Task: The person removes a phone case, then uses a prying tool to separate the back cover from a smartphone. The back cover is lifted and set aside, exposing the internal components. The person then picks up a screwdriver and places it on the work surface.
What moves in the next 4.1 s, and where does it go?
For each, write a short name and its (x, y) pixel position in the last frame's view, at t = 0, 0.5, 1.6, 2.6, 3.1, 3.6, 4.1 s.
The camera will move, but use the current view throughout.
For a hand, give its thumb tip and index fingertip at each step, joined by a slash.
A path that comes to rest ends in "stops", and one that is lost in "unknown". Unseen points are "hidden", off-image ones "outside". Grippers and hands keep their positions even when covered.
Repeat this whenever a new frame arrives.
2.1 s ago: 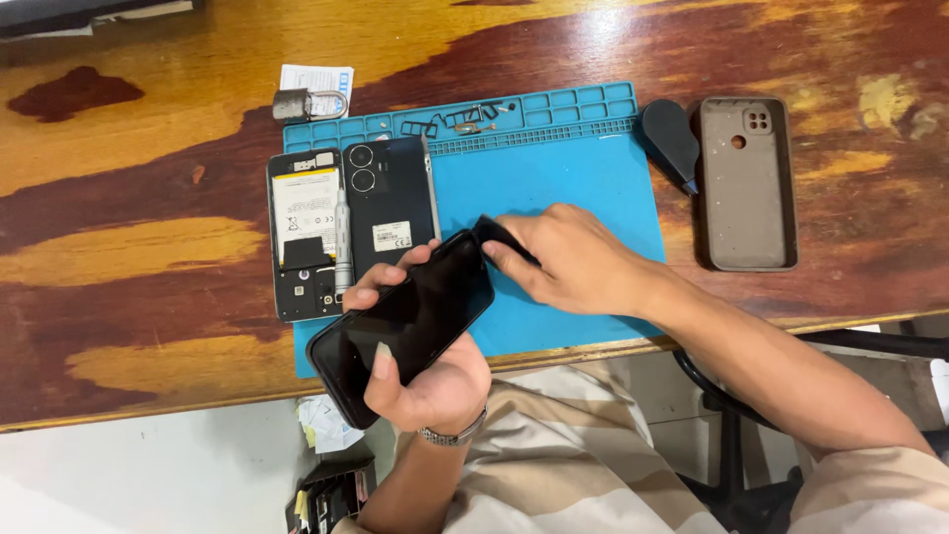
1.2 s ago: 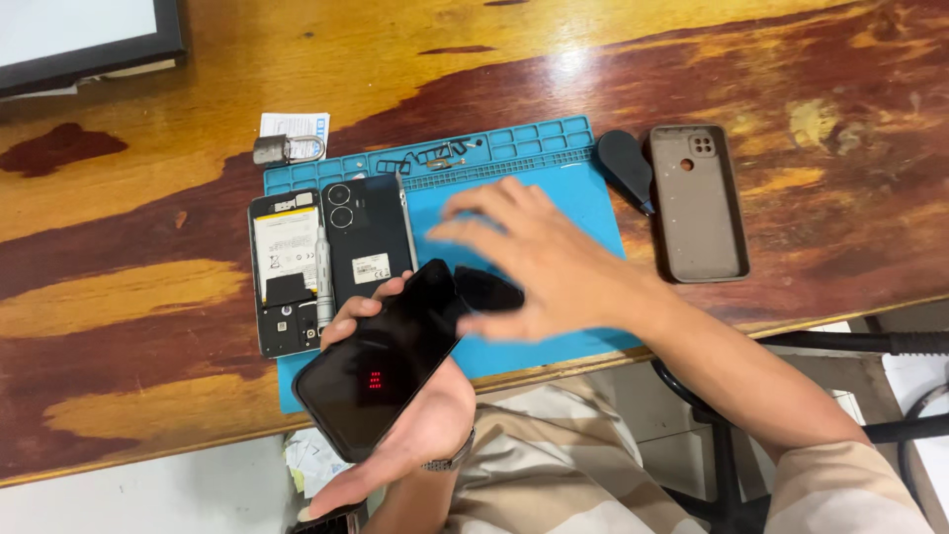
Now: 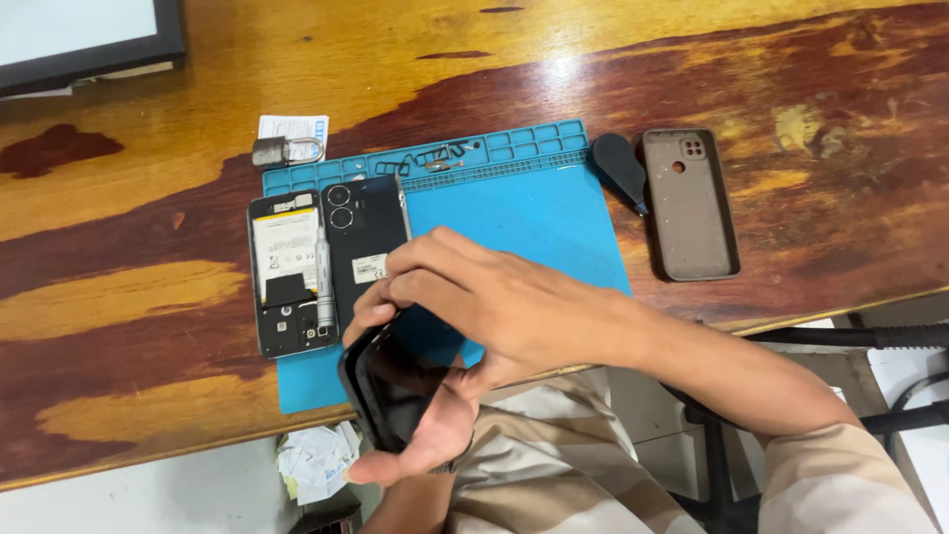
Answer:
black smartphone body: (403, 374) (421, 346) (414, 346) (437, 379) (404, 357) (397, 347) (404, 340)
flat black prying tool: hidden hidden (496, 285) (511, 326) (513, 332) (532, 274) hidden
left hand: (346, 480)/(388, 309) (373, 410)/(389, 285) (356, 427)/(385, 319) (412, 482)/(415, 367) (364, 444)/(361, 341) (333, 428)/(354, 328) (325, 404)/(347, 305)
right hand: (469, 383)/(393, 299) (481, 370)/(400, 281) (487, 283)/(495, 280) (511, 316)/(538, 325) (503, 303)/(525, 316) (529, 274)/(533, 242) (477, 359)/(393, 282)

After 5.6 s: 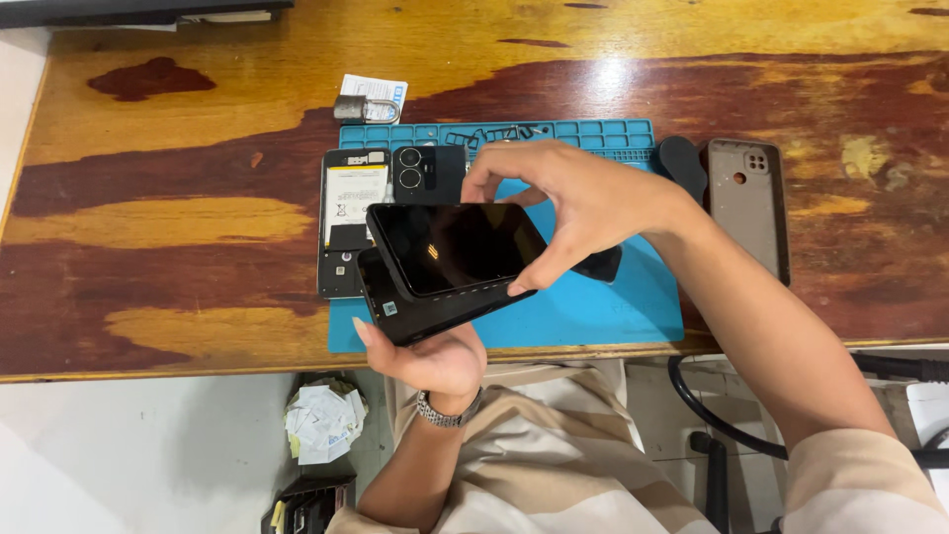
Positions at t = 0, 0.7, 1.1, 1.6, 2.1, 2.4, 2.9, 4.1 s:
black smartphone body: (457, 248) (534, 292) (544, 300) (543, 280) stops
black phone back cover: (437, 307) (464, 306) (476, 319) (475, 295) (462, 296) (462, 296) (466, 287) (476, 282)
left hand: (353, 322)/(383, 254) (498, 396)/(445, 270) (556, 414)/(455, 314) (553, 381)/(471, 318) (528, 379)/(499, 336) (537, 369)/(501, 327) (536, 342)/(507, 315) (479, 340)/(451, 352)
right hand: (519, 289)/(477, 208) (531, 304)/(532, 233) (551, 289)/(556, 278) (561, 278)/(569, 266) (583, 277)/(554, 264) (582, 278)/(552, 265) (556, 251)/(542, 227) (494, 221)/(479, 212)

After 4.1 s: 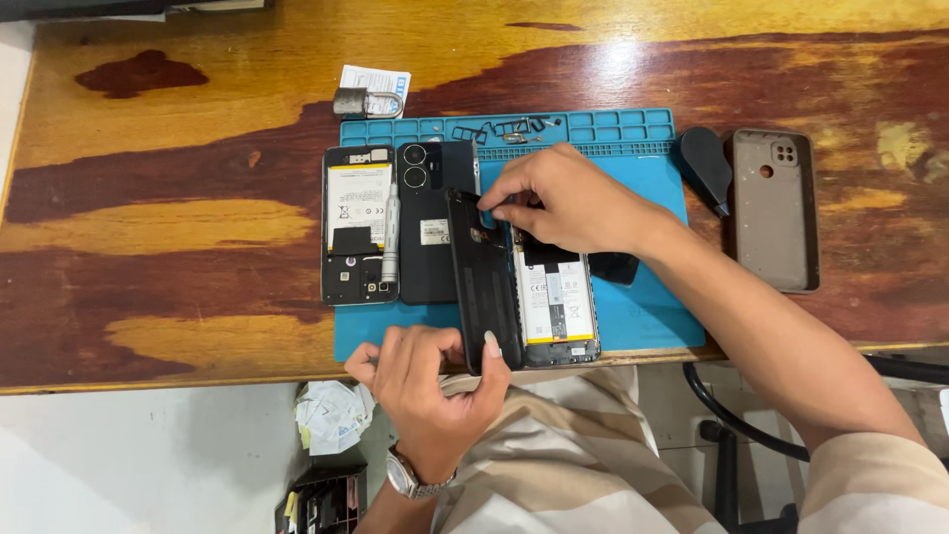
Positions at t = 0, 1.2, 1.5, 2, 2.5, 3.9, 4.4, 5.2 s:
black phone back cover: (485, 282) (480, 276) (477, 266) (470, 260) (468, 269) (476, 276) stops
silver screwdriver: (390, 237) (390, 237) (390, 237) (390, 237) (390, 237) (556, 191) (539, 198) (518, 202)
left hand: (489, 342)/(460, 355) (488, 333)/(459, 344) (485, 319)/(450, 332) (454, 305)/(428, 330) (449, 317)/(422, 365) (469, 312)/(428, 332) (456, 313)/(416, 327) (465, 327)/(430, 294)
right hand: (503, 216)/(487, 208) (493, 213)/(503, 197) (729, 190)/(740, 171) (695, 207)/(696, 181) (607, 144)/(611, 105) (544, 213)/(575, 155) (526, 216)/(556, 165) (514, 229)/(527, 179)

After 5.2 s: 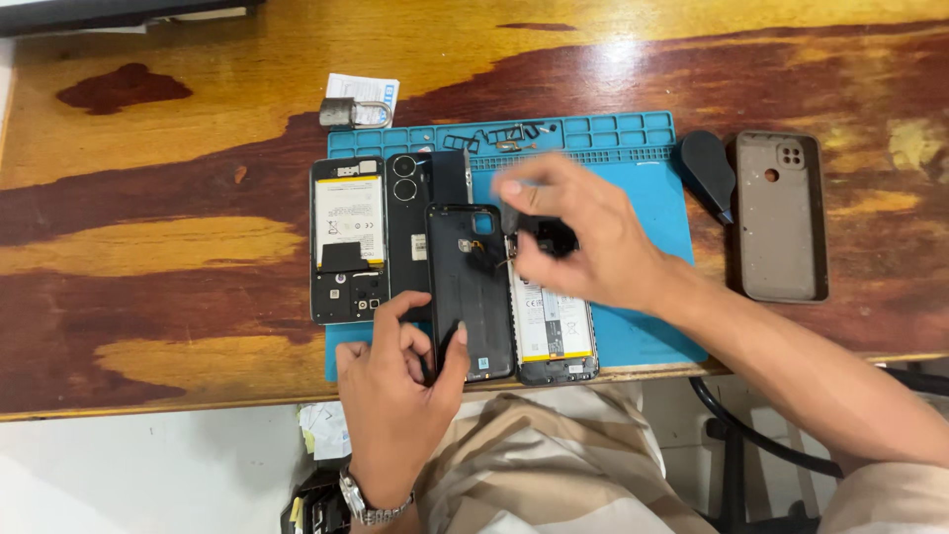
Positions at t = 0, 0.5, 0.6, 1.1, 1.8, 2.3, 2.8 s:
flat black prying tool: (608, 267) (608, 267) (608, 267) (608, 267) (608, 267) (601, 267) (631, 237)
silver screwdriver: (513, 212) (521, 197) (521, 201) (504, 204) (635, 115) (609, 236) (677, 178)
left hand: (463, 338)/(426, 306) (472, 321)/(422, 286) (485, 302)/(430, 256) (468, 279)/(423, 256) (591, 404)/(575, 347) (577, 389)/(553, 323) (581, 381)/(549, 315)
right hand: (510, 238)/(522, 190) (517, 225)/(532, 188) (511, 224)/(530, 199) (506, 225)/(517, 199) (617, 150)/(613, 107) (606, 293)/(632, 244) (643, 230)/(680, 195)

